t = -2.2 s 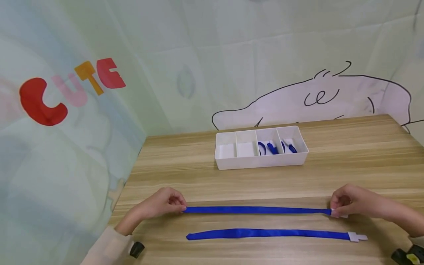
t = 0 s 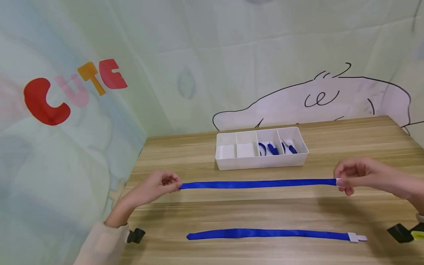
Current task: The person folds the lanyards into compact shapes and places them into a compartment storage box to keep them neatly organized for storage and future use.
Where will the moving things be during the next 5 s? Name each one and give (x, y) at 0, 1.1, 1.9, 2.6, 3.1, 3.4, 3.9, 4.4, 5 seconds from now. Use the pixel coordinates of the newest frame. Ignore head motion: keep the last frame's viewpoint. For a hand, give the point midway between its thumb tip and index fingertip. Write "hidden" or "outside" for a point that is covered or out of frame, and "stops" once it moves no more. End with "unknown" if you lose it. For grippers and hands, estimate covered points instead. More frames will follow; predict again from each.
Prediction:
blue lanyard with white clip: (258, 184) (258, 185) (259, 186) (259, 187) (258, 187) (261, 184) (263, 175) (258, 166) (260, 164)
left hand: (174, 185) (188, 170) (203, 166) (216, 163) (229, 160) (242, 158) (251, 158) (256, 151) (256, 149)
right hand: (327, 180) (315, 169) (304, 166) (292, 163) (279, 161) (271, 160) (265, 160) (261, 153) (260, 152)

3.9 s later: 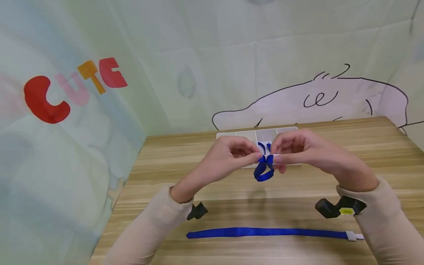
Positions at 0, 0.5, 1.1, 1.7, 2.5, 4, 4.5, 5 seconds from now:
blue lanyard with white clip: (263, 174) (259, 165) (260, 163) (254, 167) (270, 162) (277, 153) (275, 156) (277, 159)
left hand: (252, 157) (256, 150) (256, 148) (255, 150) (260, 161) (229, 163) (227, 164) (225, 164)
right hand: (265, 159) (261, 152) (261, 151) (258, 152) (265, 148) (311, 145) (311, 150) (309, 153)

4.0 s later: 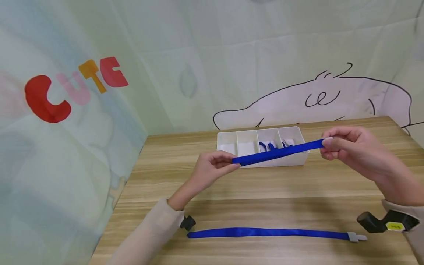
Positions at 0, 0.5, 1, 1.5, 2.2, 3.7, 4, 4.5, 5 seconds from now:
blue lanyard with white clip: (278, 153) (276, 156) (278, 158) (276, 158) (277, 157) (269, 154) (268, 154) (268, 154) (265, 154)
left hand: (230, 163) (227, 163) (226, 164) (225, 162) (227, 160) (224, 154) (225, 152) (234, 152) (244, 152)
right hand: (313, 145) (312, 150) (310, 153) (308, 154) (308, 155) (294, 153) (291, 152) (282, 151) (268, 151)

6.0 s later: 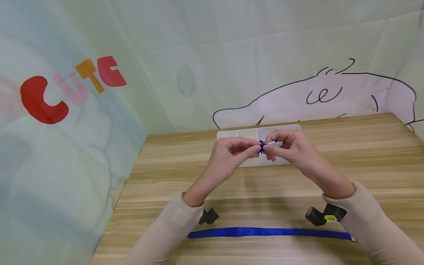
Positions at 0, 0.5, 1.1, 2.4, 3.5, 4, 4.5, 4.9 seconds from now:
blue lanyard with white clip: (262, 146) (261, 144) (263, 139) (255, 137) (260, 147) (262, 152) (264, 157) (264, 156)
left hand: (251, 148) (252, 146) (250, 144) (251, 147) (237, 149) (236, 156) stops
right hand: (255, 148) (254, 147) (256, 146) (253, 148) (269, 149) (274, 153) (272, 157) (271, 156)

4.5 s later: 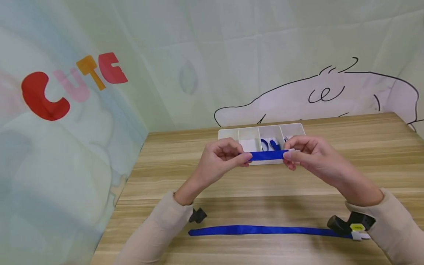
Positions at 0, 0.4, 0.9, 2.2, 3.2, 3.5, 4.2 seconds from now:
blue lanyard with white clip: (267, 155) (267, 154) (266, 153) (266, 153) (270, 150) (269, 150) (265, 142)
left hand: (239, 157) (238, 154) (239, 153) (243, 154) (252, 154) (251, 153) (250, 147)
right hand: (274, 155) (274, 155) (273, 155) (271, 153) (272, 150) (269, 152) (265, 148)

